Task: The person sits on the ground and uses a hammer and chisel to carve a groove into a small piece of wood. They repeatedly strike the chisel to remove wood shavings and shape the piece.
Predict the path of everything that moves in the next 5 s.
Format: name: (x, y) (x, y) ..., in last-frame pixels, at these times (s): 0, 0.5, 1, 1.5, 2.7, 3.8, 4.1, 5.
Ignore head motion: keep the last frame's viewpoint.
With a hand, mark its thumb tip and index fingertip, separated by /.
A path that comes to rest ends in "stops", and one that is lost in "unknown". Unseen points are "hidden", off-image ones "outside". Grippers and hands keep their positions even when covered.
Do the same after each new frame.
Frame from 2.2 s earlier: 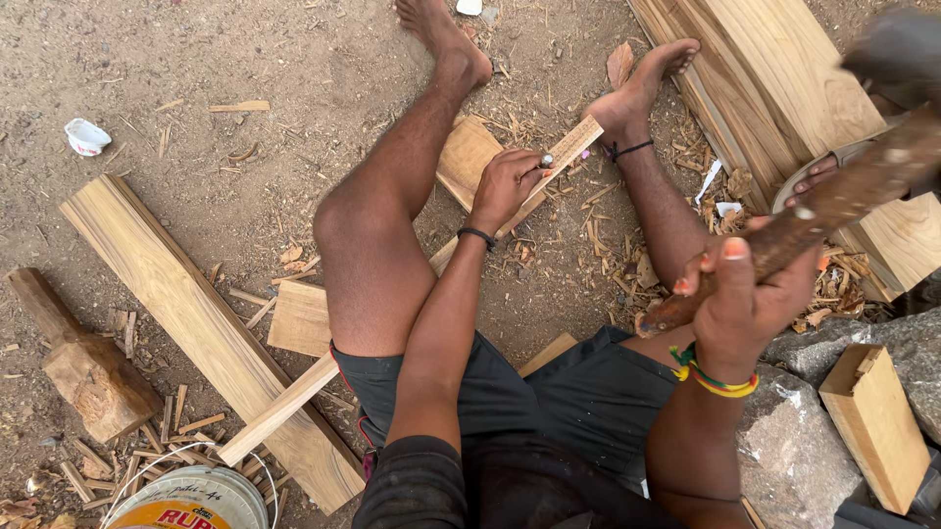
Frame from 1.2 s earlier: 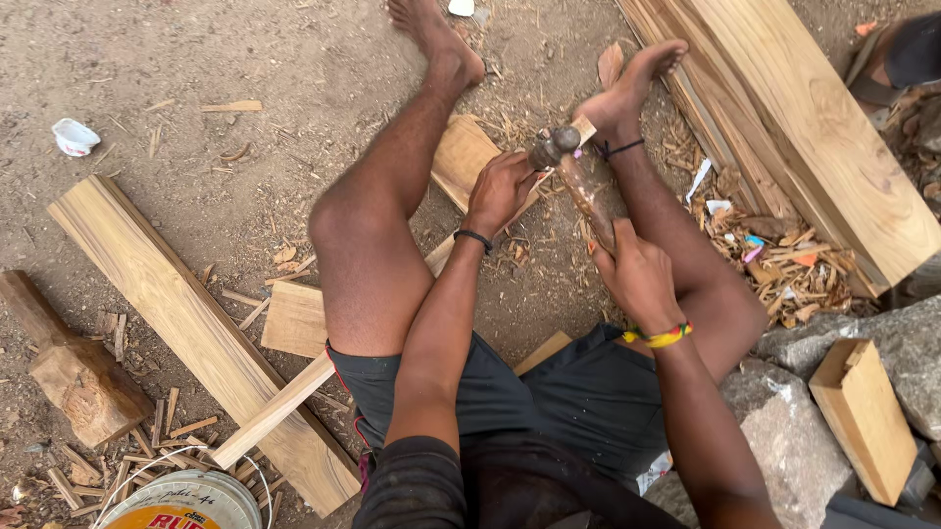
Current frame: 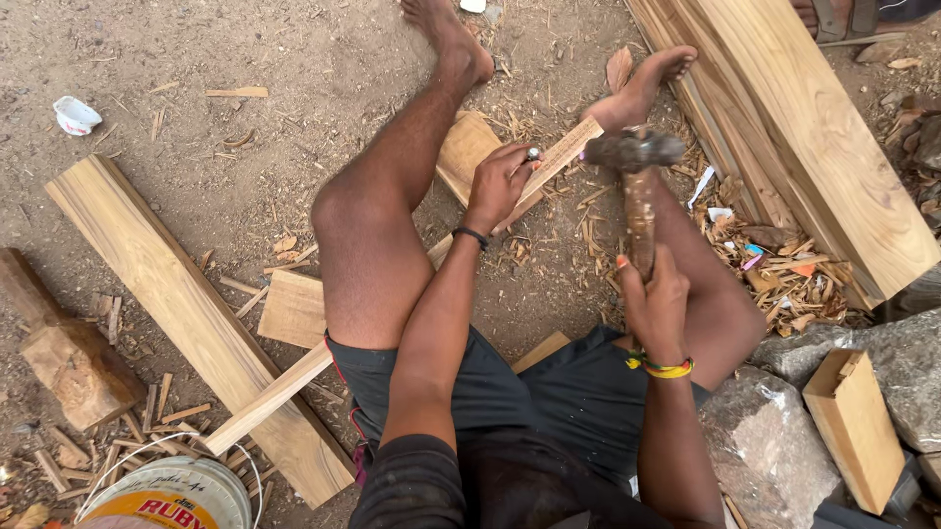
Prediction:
wooden-handled hammer: (638, 198) (847, 245) (593, 203) (874, 281) (842, 265) (845, 239) (598, 198) (644, 184)
small metal chisel: (529, 157) (542, 168) (544, 168) (547, 168) (552, 171) (533, 169) (536, 171) (544, 170)
left hand: (531, 166)/(537, 153) (541, 175)/(546, 163) (544, 174)/(552, 160) (546, 175)/(551, 164) (548, 179)/(552, 167) (532, 175)/(536, 164) (534, 176)/(540, 166) (541, 178)/(546, 166)
right hand: (624, 257)/(639, 260) (732, 263)/(740, 253) (611, 261)/(625, 248) (818, 267)/(824, 258) (767, 253)/(786, 242) (725, 251)/(738, 235) (598, 253)/(615, 249) (625, 243)/(648, 239)

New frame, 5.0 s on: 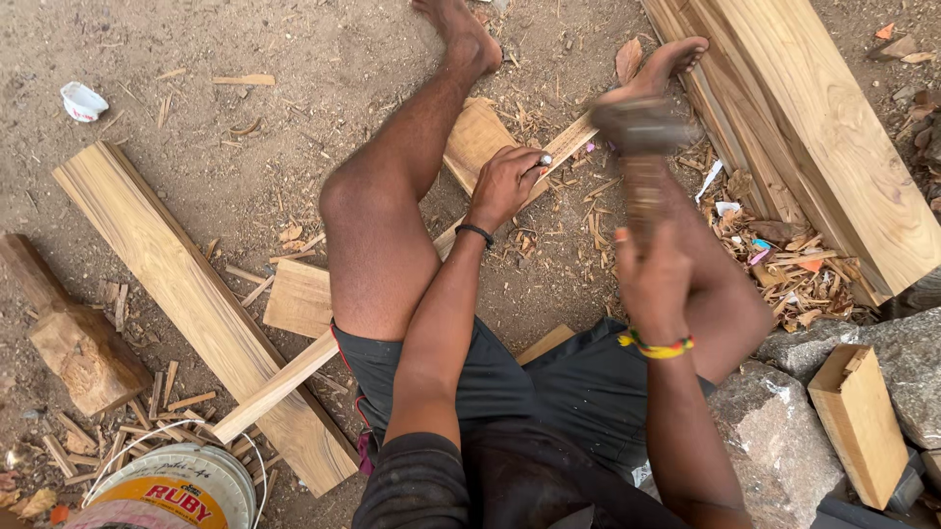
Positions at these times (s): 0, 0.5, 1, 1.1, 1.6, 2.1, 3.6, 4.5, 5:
wooden-handled hammer: (643, 176) (759, 197) (673, 192) (591, 201) (802, 193) (630, 174) (787, 195) (678, 197) (847, 272)
small metal chisel: (541, 162) (532, 164) (542, 170) (538, 174) (524, 158) (528, 156) (526, 162) (510, 148) (517, 153)
left hand: (538, 170)/(544, 158) (534, 173)/(537, 162) (539, 177)/(544, 166) (540, 179)/(544, 167) (526, 166)/(528, 154) (526, 164)/(529, 150) (528, 171)/(530, 161) (520, 157)/(525, 145) (517, 161)/(519, 148)
right hand: (623, 235)/(646, 231) (681, 245)/(687, 238) (638, 241)/(657, 239) (607, 250)/(625, 241) (708, 238)/(712, 234) (613, 230)/(637, 225) (689, 238)/(699, 226) (642, 246)/(646, 246) (820, 263)/(834, 236)

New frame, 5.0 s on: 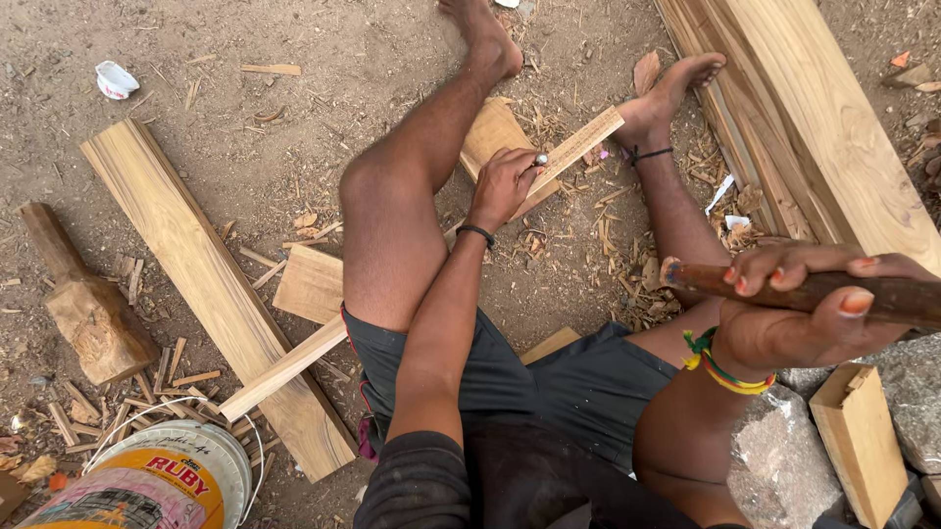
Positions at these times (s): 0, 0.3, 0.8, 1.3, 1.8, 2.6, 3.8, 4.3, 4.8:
wooden-handled hammer: (868, 297) (613, 180) (836, 205) (652, 184) (867, 210) (625, 226) (558, 265) stops
small metal chisel: (538, 162) (535, 163) (542, 165) (546, 162) (546, 165) (510, 149) (535, 146) stops
left hand: (537, 170)/(541, 157) (533, 166)/(539, 151) (542, 172)/(545, 162) (542, 172)/(547, 160) (548, 172)/(550, 160) (521, 160)/(523, 152) (552, 174)/(529, 148) (535, 165)/(540, 153) (539, 162)/(542, 146)
right hand: (841, 287)/(856, 261) (617, 233)/(642, 231) (721, 253)/(729, 242) (633, 249)/(649, 238) (725, 254)/(731, 246) (606, 275)/(609, 278) (530, 278)/(529, 287) (530, 289)/(537, 287) (533, 281)/(534, 288)

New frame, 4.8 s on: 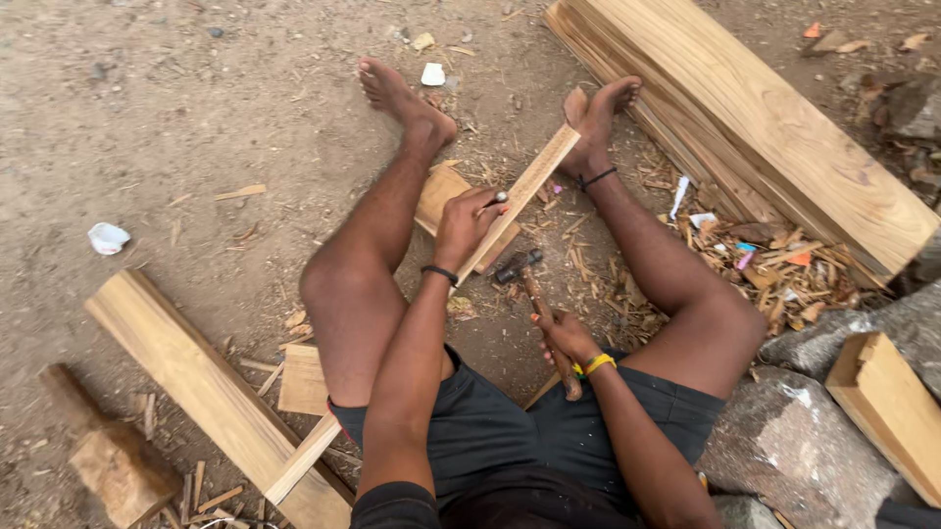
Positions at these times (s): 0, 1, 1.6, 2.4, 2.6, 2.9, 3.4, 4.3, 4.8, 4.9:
small metal chisel: (496, 200) (514, 208) (526, 195) (521, 235) (522, 233) (522, 226) (526, 229) (533, 224) stops
left hand: (502, 207)/(500, 192) (519, 214)/(514, 206) (530, 204)/(526, 196) (528, 253)/(519, 245) (528, 247)/(520, 238) (527, 244)/(521, 234) (527, 242)/(518, 231) (539, 236)/(532, 225) stops
right hand: (535, 317)/(540, 323) (525, 317)/(537, 321) (568, 123)/(586, 114) (586, 107)/(604, 105) (592, 104)/(611, 102) (598, 99)/(619, 98) (586, 102)/(632, 89) (561, 114)/(640, 90) (553, 111)/(641, 81) (571, 97)/(644, 79)

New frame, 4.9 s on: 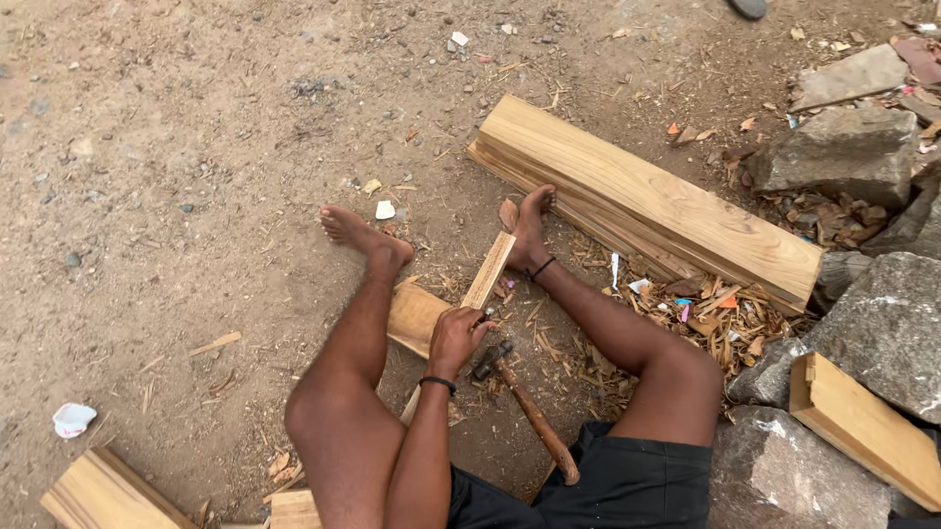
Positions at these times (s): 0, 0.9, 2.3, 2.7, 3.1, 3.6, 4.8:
wooden-handled hammer: (522, 398) (522, 398) (535, 366) (577, 285) (574, 329) (599, 279) (615, 255)
small metal chisel: (484, 316) (484, 300) (468, 303) (474, 290) (477, 283) (485, 285) (486, 286)
left hand: (492, 324)/(483, 317) (490, 306)/(484, 301) (474, 307)/(470, 306) (480, 294)/(479, 289) (482, 290)/(480, 287) (487, 293)/(485, 287) (491, 294)/(489, 291)
right hand: (491, 206)/(545, 180) (475, 232)/(522, 195) (539, 363)/(540, 366) (576, 317)/(576, 317) (584, 377)/(589, 371) (610, 326)/(625, 313) (625, 294)/(638, 286)

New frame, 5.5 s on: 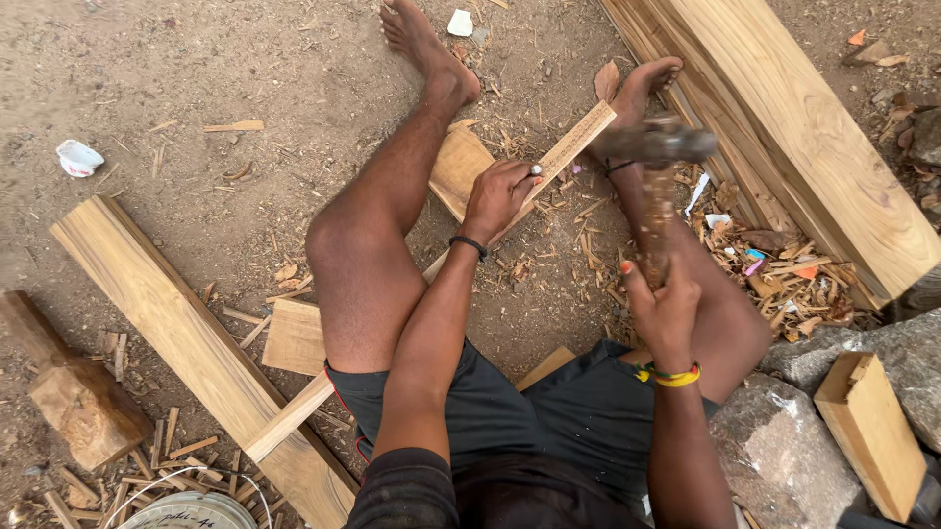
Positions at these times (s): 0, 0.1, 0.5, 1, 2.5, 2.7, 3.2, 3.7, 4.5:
wooden-handled hammer: (657, 198) (716, 193) (836, 268) (617, 237) (777, 236) (768, 231) (598, 190) (774, 186) (805, 199)
right hand: (631, 263)/(649, 265) (654, 256)/(670, 252) (715, 257)/(735, 258) (609, 291)/(622, 287) (691, 234)/(707, 243) (681, 227)/(706, 227) (593, 243)/(609, 238) (682, 212)/(711, 206) (710, 215)/(717, 222)

